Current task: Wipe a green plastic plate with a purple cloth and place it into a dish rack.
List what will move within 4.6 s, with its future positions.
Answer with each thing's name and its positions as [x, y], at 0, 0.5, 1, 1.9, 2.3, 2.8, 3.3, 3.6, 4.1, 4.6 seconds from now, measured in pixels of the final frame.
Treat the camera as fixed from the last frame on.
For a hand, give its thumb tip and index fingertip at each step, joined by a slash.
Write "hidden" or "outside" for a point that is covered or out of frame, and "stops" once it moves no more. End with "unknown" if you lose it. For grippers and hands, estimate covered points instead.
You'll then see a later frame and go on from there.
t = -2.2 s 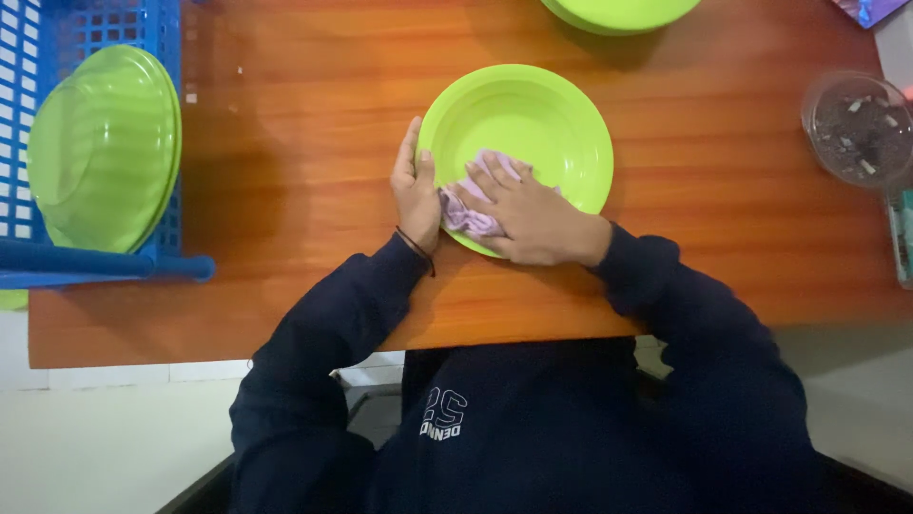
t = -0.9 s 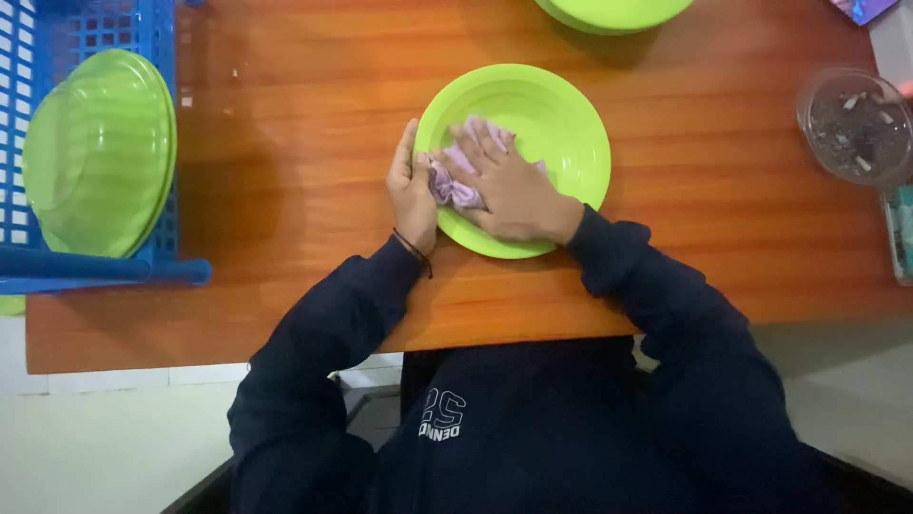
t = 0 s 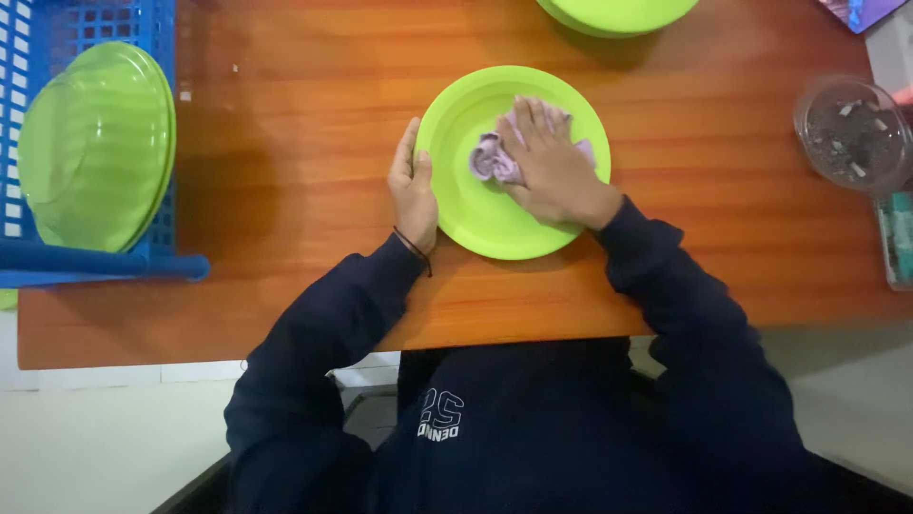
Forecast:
green plastic plate: [512, 163] [513, 163] [514, 163] [515, 164] [515, 162] [515, 159] [520, 161] [526, 164] [545, 174] [553, 236]
purple cloth: [524, 146] [469, 183] [543, 198] [471, 183] [512, 213] [575, 139] [647, 106] [663, 102] [662, 85] [633, 130]
left hand: [421, 150]/[413, 121] [422, 152]/[414, 121] [420, 151]/[415, 123] [418, 150]/[415, 124] [441, 156]/[416, 120] [442, 160]/[418, 119] [438, 155]/[418, 117] [442, 151]/[424, 117] [444, 150]/[435, 111] [478, 193]/[496, 158]
right hand: [503, 186]/[502, 124] [458, 226]/[445, 168] [520, 236]/[527, 183] [455, 224]/[444, 163] [501, 262]/[503, 209] [554, 172]/[574, 110] [677, 112]/[642, 77] [714, 104]/[680, 68] [695, 107]/[674, 75] [702, 148]/[673, 98]

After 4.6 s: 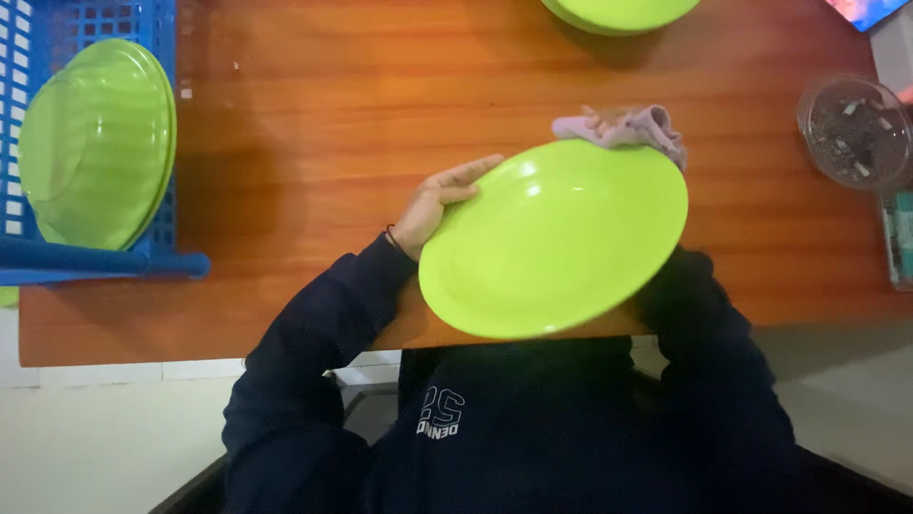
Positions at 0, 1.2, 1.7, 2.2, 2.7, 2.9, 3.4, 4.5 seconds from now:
green plastic plate: [553, 237] [506, 148] [499, 153] [496, 155] [497, 156] stops
purple cloth: [635, 131] [623, 151] [638, 97] [638, 58] [568, 78] [555, 84] [542, 89] [461, 96]
left hand: [479, 194]/[497, 158] [399, 132]/[418, 129] [400, 139]/[419, 136] [400, 137]/[419, 133] [401, 138]/[420, 134] [401, 138]/[420, 138] [402, 137]/[422, 133] [401, 137]/[416, 160]
right hand: [704, 150]/[676, 99] [599, 116]/[599, 112] [640, 78]/[655, 59] [646, 39]/[662, 11] [567, 109]/[562, 66] [550, 95]/[573, 75] [538, 116]/[546, 79] [463, 127]/[434, 104]

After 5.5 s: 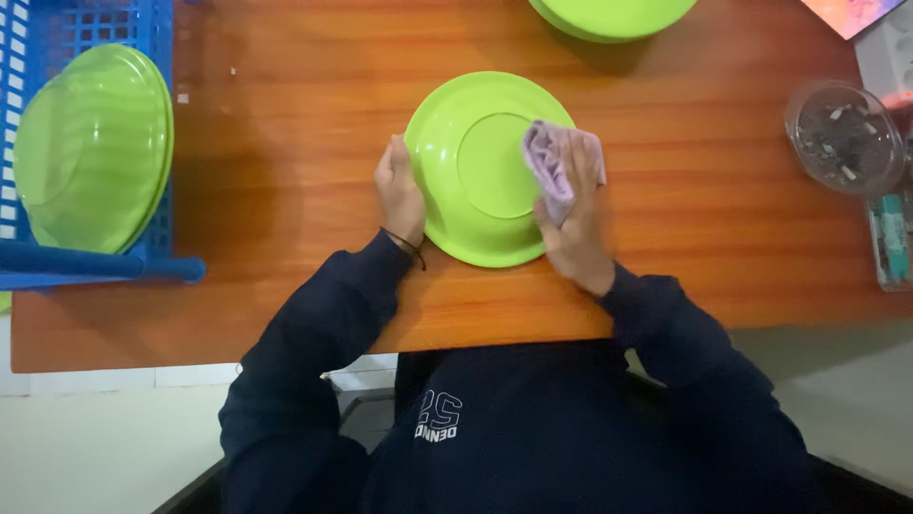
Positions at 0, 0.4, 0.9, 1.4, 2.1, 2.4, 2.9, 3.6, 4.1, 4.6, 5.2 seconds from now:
green plastic plate: [494, 168] [492, 170] [482, 152] [488, 158] [493, 159] [494, 166] [508, 168] stops
purple cloth: [561, 164] [515, 207] [458, 170] [451, 102] [488, 72] [445, 118] [480, 200] [580, 153] [468, 117] [467, 106] [567, 140]
left hand: [398, 136]/[422, 136] [397, 144]/[404, 122] [368, 141]/[391, 108] [376, 144]/[402, 112] [379, 142]/[403, 114] [369, 148]/[415, 119] [405, 144]/[428, 118] [422, 139]/[419, 112] [407, 141]/[425, 119] stops
right hand: [536, 196]/[565, 139] [475, 269]/[489, 198] [426, 233]/[409, 174] [422, 130]/[414, 107] [466, 77]/[473, 47] [415, 162]/[408, 122] [452, 255]/[430, 213] [559, 186]/[578, 131] [440, 149]/[426, 126] [448, 140]/[439, 99] [556, 170]/[564, 117]

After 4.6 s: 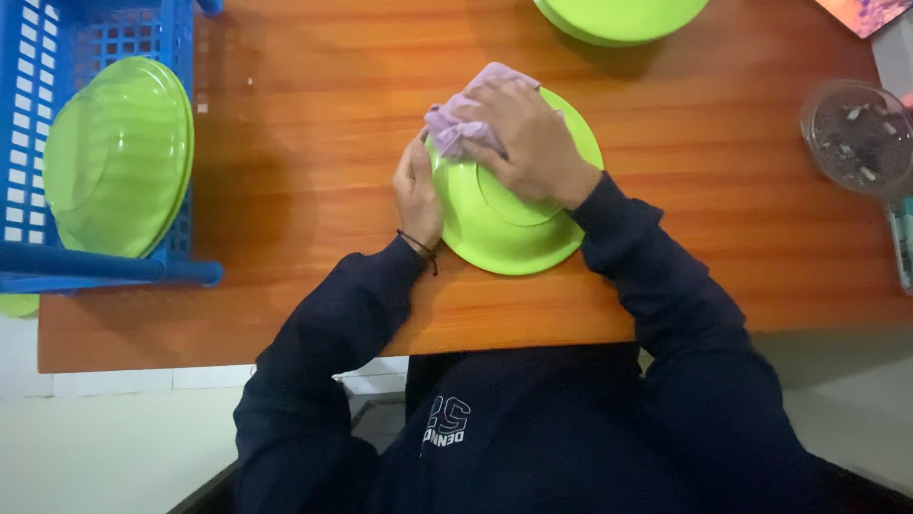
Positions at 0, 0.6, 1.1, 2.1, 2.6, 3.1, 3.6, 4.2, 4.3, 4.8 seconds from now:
green plastic plate: [514, 177] [515, 177] [514, 175] [516, 181] [519, 186] [520, 186] [518, 184] [520, 191] stops
purple cloth: [475, 113] [575, 145] [510, 225] [487, 104] [574, 125] [561, 222] [488, 197] [502, 115] [518, 108] [534, 115]
right hand: [457, 146]/[448, 106] [564, 175]/[572, 123] [480, 289]/[474, 228] [485, 125]/[465, 95] [577, 141]/[572, 100] [516, 268]/[548, 204] [456, 253]/[436, 200] [475, 150]/[473, 107] [498, 132]/[496, 91] [518, 142]/[518, 99]

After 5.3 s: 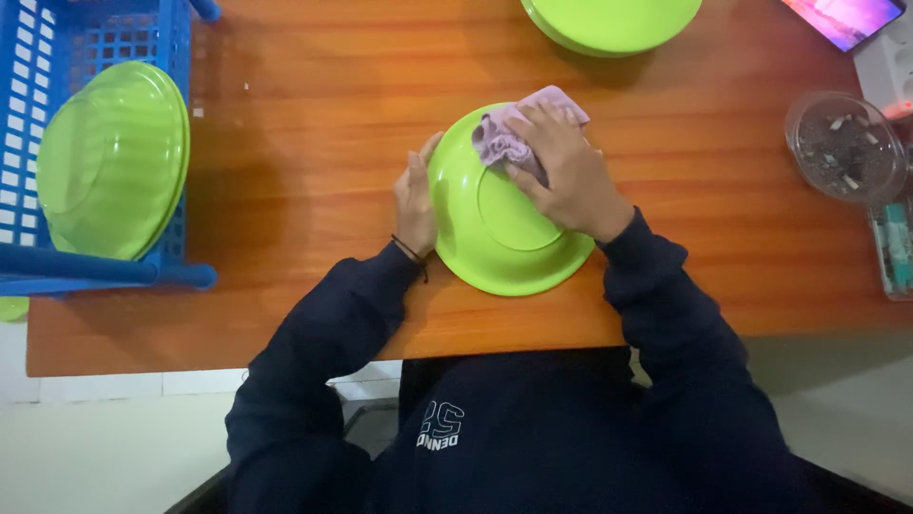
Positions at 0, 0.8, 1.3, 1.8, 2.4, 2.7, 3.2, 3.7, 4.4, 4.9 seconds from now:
purple cloth: [524, 128] [508, 249] [581, 184] [510, 113] [470, 183] [486, 218] [519, 260] [564, 237] [551, 132] [471, 141]
left hand: [411, 154]/[442, 134] [426, 154]/[442, 135] [433, 155]/[434, 133] [404, 156]/[433, 135] [384, 165]/[438, 134] [406, 155]/[446, 134] [438, 159]/[438, 134] [440, 158]/[440, 131] [442, 161]/[437, 136] [410, 162]/[446, 156]
right hand: [508, 171]/[507, 123] [498, 307]/[479, 269] [558, 217]/[586, 161] [496, 134]/[495, 96] [445, 235]/[434, 201] [480, 267]/[450, 235] [516, 311]/[492, 270] [536, 271]/[561, 221] [543, 149]/[534, 113] [437, 178]/[428, 145]

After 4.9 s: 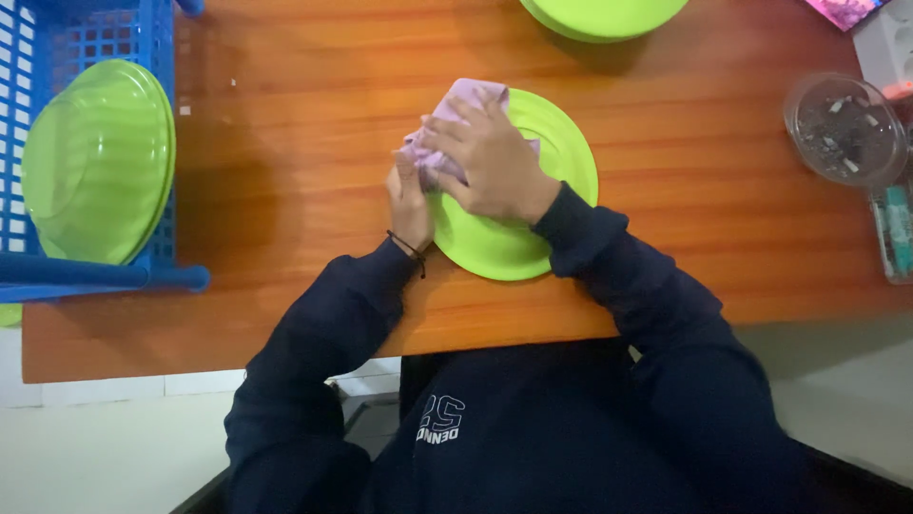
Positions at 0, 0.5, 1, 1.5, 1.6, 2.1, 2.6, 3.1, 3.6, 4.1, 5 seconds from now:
green plastic plate: [509, 184] [510, 185] [512, 189] [512, 187] [514, 188] [505, 179] [502, 174] [506, 180] [503, 180] [504, 179] [498, 169]
purple cloth: [462, 133] [478, 115] [566, 134] [567, 221] [549, 237] [484, 235] [468, 181] [468, 113] [563, 131] [548, 225] [465, 184]
left hand: [400, 156]/[438, 149] [414, 150]/[431, 131] [413, 150]/[434, 130] [401, 148]/[433, 125] [402, 149]/[434, 127] [393, 147]/[426, 124] [382, 152]/[427, 116] [421, 145]/[424, 125] [410, 145]/[424, 125] [396, 147]/[419, 123] [382, 146]/[420, 117]
right hand: [428, 171]/[419, 138] [462, 141]/[453, 104] [567, 149]/[573, 102] [525, 259]/[570, 197] [506, 280]/[546, 218] [467, 285]/[445, 232] [445, 243]/[419, 184] [465, 138]/[448, 100] [552, 136]/[536, 117] [506, 275]/[543, 203] [447, 245]/[420, 183]

